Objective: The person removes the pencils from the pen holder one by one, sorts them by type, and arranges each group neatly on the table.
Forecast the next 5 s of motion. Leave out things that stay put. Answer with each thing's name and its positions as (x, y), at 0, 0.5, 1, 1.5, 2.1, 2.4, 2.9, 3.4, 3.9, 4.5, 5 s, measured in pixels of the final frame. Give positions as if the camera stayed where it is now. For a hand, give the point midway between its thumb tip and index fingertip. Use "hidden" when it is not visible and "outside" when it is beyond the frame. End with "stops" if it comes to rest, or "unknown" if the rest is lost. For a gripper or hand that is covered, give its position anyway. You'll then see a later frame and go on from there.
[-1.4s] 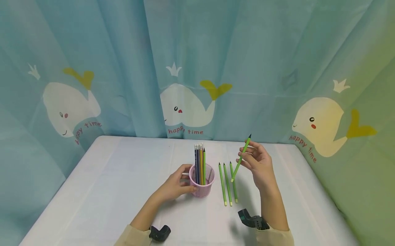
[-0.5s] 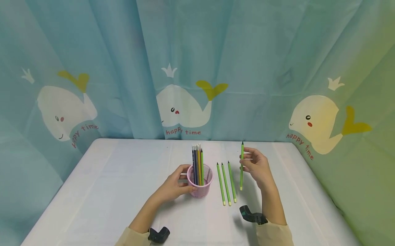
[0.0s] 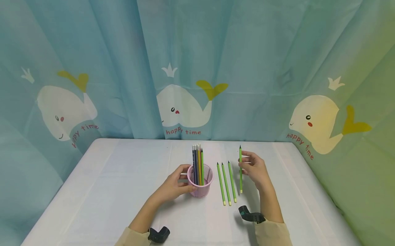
green pencil: (241, 169) (241, 173) (240, 177) (238, 180) (237, 181) (238, 182) (235, 183) (239, 194) stops
right hand: (240, 158) (239, 161) (237, 164) (236, 167) (235, 168) (234, 169) (234, 169) (227, 159) (213, 160) (201, 163) (200, 165)

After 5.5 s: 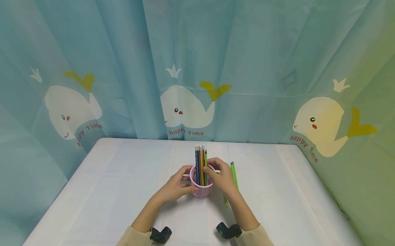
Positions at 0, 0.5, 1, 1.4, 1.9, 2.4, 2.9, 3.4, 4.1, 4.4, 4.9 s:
green pencil: (206, 168) (210, 168) (213, 165) (217, 163) (221, 160) (228, 158) (232, 160) (241, 159) (249, 162) (248, 168) (245, 176)
right hand: (204, 166) (208, 164) (212, 161) (217, 158) (222, 154) (230, 148) (234, 149) (242, 149) (250, 153) (247, 158) (243, 167)

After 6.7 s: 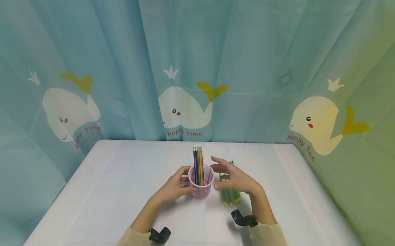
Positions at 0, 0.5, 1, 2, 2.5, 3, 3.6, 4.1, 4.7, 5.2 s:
dark blue striped pencil: (195, 165) (195, 165) (195, 165) (195, 165) (194, 166) (189, 163) (179, 153) (168, 163) (167, 168) (167, 172)
left hand: (195, 179) (193, 176) (188, 168) (195, 166) (195, 165) (190, 159) (180, 150) (168, 153) (168, 159) (168, 163)
right hand: (212, 172) (203, 178) (202, 179) (202, 179) (201, 180) (201, 179) (202, 178) stops

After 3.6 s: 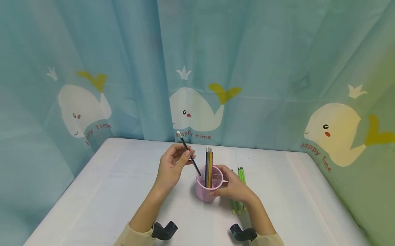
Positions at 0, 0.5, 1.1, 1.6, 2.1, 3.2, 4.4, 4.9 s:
dark blue striped pencil: (189, 154) (177, 164) (176, 169) (177, 172) (177, 179) (174, 185) (182, 190) (182, 190)
left hand: (189, 151) (177, 154) (177, 160) (176, 164) (178, 170) (175, 177) (191, 168) (204, 166)

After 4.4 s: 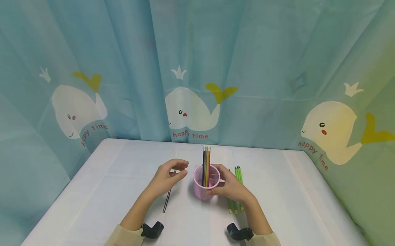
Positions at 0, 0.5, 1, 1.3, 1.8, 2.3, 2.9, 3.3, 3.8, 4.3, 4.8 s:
dark blue striped pencil: (204, 166) (204, 166) (202, 166) (199, 166) (199, 166) (198, 165) (195, 161) (190, 157) (186, 155) (180, 157) (173, 158)
left hand: (187, 168) (200, 166) (204, 167) (202, 166) (200, 166) (198, 163) (194, 158) (189, 153) (183, 150) (177, 146) (170, 145)

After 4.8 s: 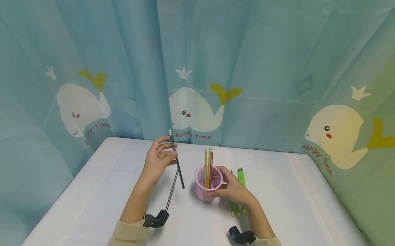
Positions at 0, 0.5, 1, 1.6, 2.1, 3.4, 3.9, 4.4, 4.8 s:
dark blue striped pencil: (177, 159) (170, 165) (167, 172) (166, 180) (165, 183) (172, 194) stops
left hand: (173, 145) (167, 150) (166, 157) (167, 164) (167, 168) (169, 171) (179, 163) (194, 163) (199, 163)

